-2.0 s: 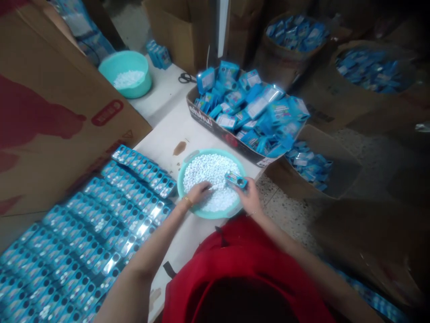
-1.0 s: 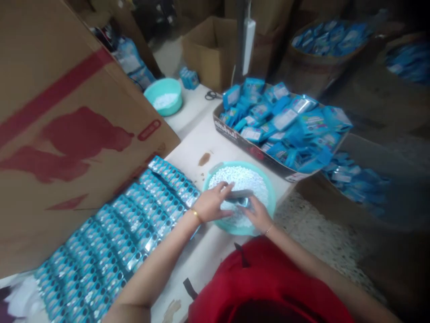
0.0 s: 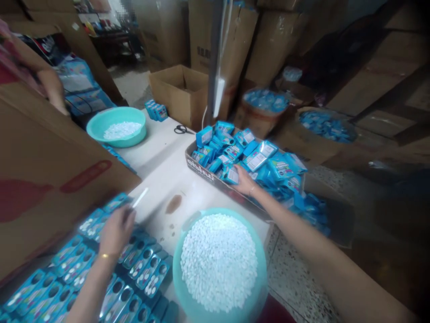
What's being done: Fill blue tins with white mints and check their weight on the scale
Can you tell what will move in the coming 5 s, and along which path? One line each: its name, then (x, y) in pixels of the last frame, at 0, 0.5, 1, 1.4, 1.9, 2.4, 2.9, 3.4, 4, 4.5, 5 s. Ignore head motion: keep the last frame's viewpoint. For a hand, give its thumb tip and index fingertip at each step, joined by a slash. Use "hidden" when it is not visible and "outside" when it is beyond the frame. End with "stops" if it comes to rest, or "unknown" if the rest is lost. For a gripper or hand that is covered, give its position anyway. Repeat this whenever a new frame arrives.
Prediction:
narrow metal scoop: (139, 198) (214, 276) (228, 270) (237, 285) (211, 270) (221, 280) (233, 292) (215, 256) (220, 275) (242, 300) (229, 271)
blue mint tin: (232, 175) (272, 258) (271, 269) (244, 273) (251, 284) (249, 282) (233, 278) (248, 282) (244, 283) (238, 279) (253, 284)
left hand: (137, 214)/(133, 209) (209, 285)/(213, 283) (223, 281)/(222, 272) (227, 300)/(225, 295) (202, 282)/(208, 279) unknown
right hand: (228, 186)/(232, 166) (276, 254)/(265, 241) (277, 282)/(273, 262) (254, 285)/(245, 267) (256, 294)/(251, 275) (256, 297)/(251, 277) (244, 290)/(238, 273) (255, 296)/(254, 278) (249, 299)/(248, 280) (246, 292)/(240, 274) (256, 300)/(258, 279)

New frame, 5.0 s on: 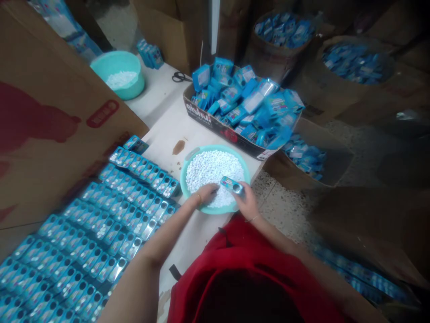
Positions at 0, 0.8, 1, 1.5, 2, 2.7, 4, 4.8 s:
narrow metal scoop: (219, 187) (215, 182) (209, 175) (221, 189) (216, 181) (206, 170) (190, 189) (195, 215)
blue mint tin: (232, 186) (221, 185) (225, 183) (234, 178) (222, 182) (207, 178) (141, 145) (141, 145)
left hand: (214, 194)/(219, 192) (208, 188)/(209, 190) (198, 179)/(201, 181) (216, 192)/(219, 189) (206, 185)/(207, 187) (198, 176)/(197, 173) (196, 200)/(188, 200) (194, 227)/(194, 223)
right hand: (234, 193)/(237, 184) (228, 193)/(223, 182) (230, 190)/(228, 180) (235, 184)/(239, 175) (228, 190)/(224, 179) (210, 184)/(211, 169) unknown

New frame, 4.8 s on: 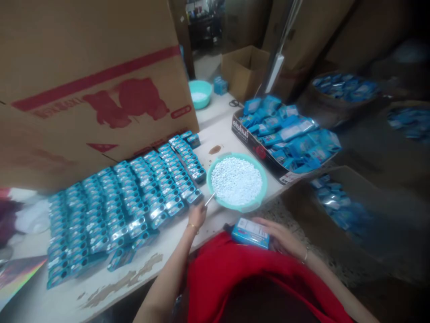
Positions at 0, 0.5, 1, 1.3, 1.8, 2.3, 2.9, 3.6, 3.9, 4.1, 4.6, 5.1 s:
narrow metal scoop: (210, 198) (209, 197) (207, 195) (208, 193) (210, 197) (218, 196) (229, 184) (234, 181) (225, 182) (231, 186) (229, 182) (224, 177)
blue mint tin: (251, 234) (253, 233) (254, 225) (256, 180) (257, 164) (262, 191) (247, 190) (239, 189) (246, 188) (240, 193) (238, 189) (241, 189)
right hand: (262, 228)/(254, 222) (265, 243)/(254, 226) (260, 217)/(256, 216) (254, 174)/(256, 173) (252, 164)/(256, 161) (258, 194)/(261, 189) (245, 196)/(249, 191) (241, 195)/(240, 186) (245, 193)/(248, 187) (241, 198)/(243, 191) (237, 195)/(239, 187) (241, 194)/(243, 187)

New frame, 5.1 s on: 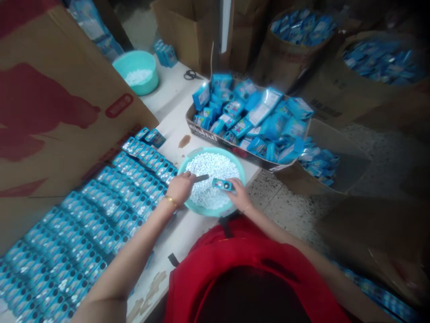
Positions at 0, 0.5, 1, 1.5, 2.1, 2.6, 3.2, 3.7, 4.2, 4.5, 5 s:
narrow metal scoop: (201, 178) (210, 188) (212, 187) (207, 188) (209, 190) (215, 180) (219, 183) (210, 183) (208, 185) (204, 174) (157, 138)
blue mint tin: (223, 185) (230, 176) (217, 186) (229, 181) (230, 179) (222, 184) (234, 175) (222, 180) (217, 190) (204, 181) (159, 142)
left hand: (194, 183)/(196, 184) (210, 191)/(211, 188) (203, 191)/(204, 192) (201, 190)/(204, 190) (203, 194)/(204, 191) (204, 185)/(204, 186) (218, 189)/(220, 186) (201, 190)/(202, 188) (204, 197)/(205, 181) (195, 179)/(196, 175) (157, 141)/(154, 144)
right hand: (225, 190)/(224, 181) (230, 183)/(233, 175) (223, 191)/(219, 181) (229, 187)/(231, 179) (230, 183)/(232, 175) (225, 189)/(222, 180) (233, 181)/(236, 173) (227, 185)/(225, 177) (219, 192)/(217, 183) (206, 185)/(208, 170) (286, 132)/(306, 122)

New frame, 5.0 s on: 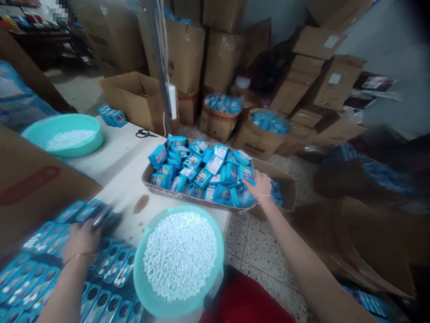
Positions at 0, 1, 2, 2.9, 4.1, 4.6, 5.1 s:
narrow metal scoop: (102, 215) (184, 251) (184, 270) (193, 257) (187, 249) (188, 266) (192, 259)
blue mint tin: hidden (238, 173) (196, 254) (210, 235) (206, 236) (204, 235) (196, 249)
left hand: (101, 221)/(96, 224) (181, 262)/(188, 254) (174, 290)/(179, 278) (193, 266)/(196, 259) (181, 260)/(186, 254) (180, 282)/(182, 269) (179, 271)/(180, 271)
right hand: (243, 180)/(254, 169) (244, 180)/(240, 177) (206, 258)/(200, 249) (212, 245)/(214, 231) (209, 246)/(209, 232) (207, 243)/(207, 231) (204, 254)/(198, 243)

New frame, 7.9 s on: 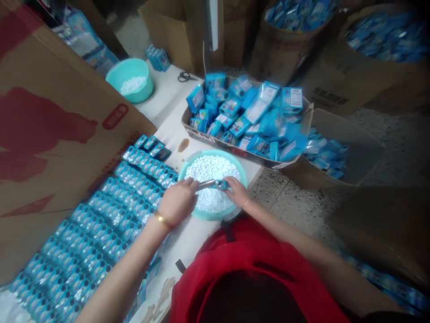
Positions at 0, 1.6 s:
blue mint tin: (218, 185) (158, 157)
right hand: (223, 189)/(220, 181) (237, 182)/(241, 168)

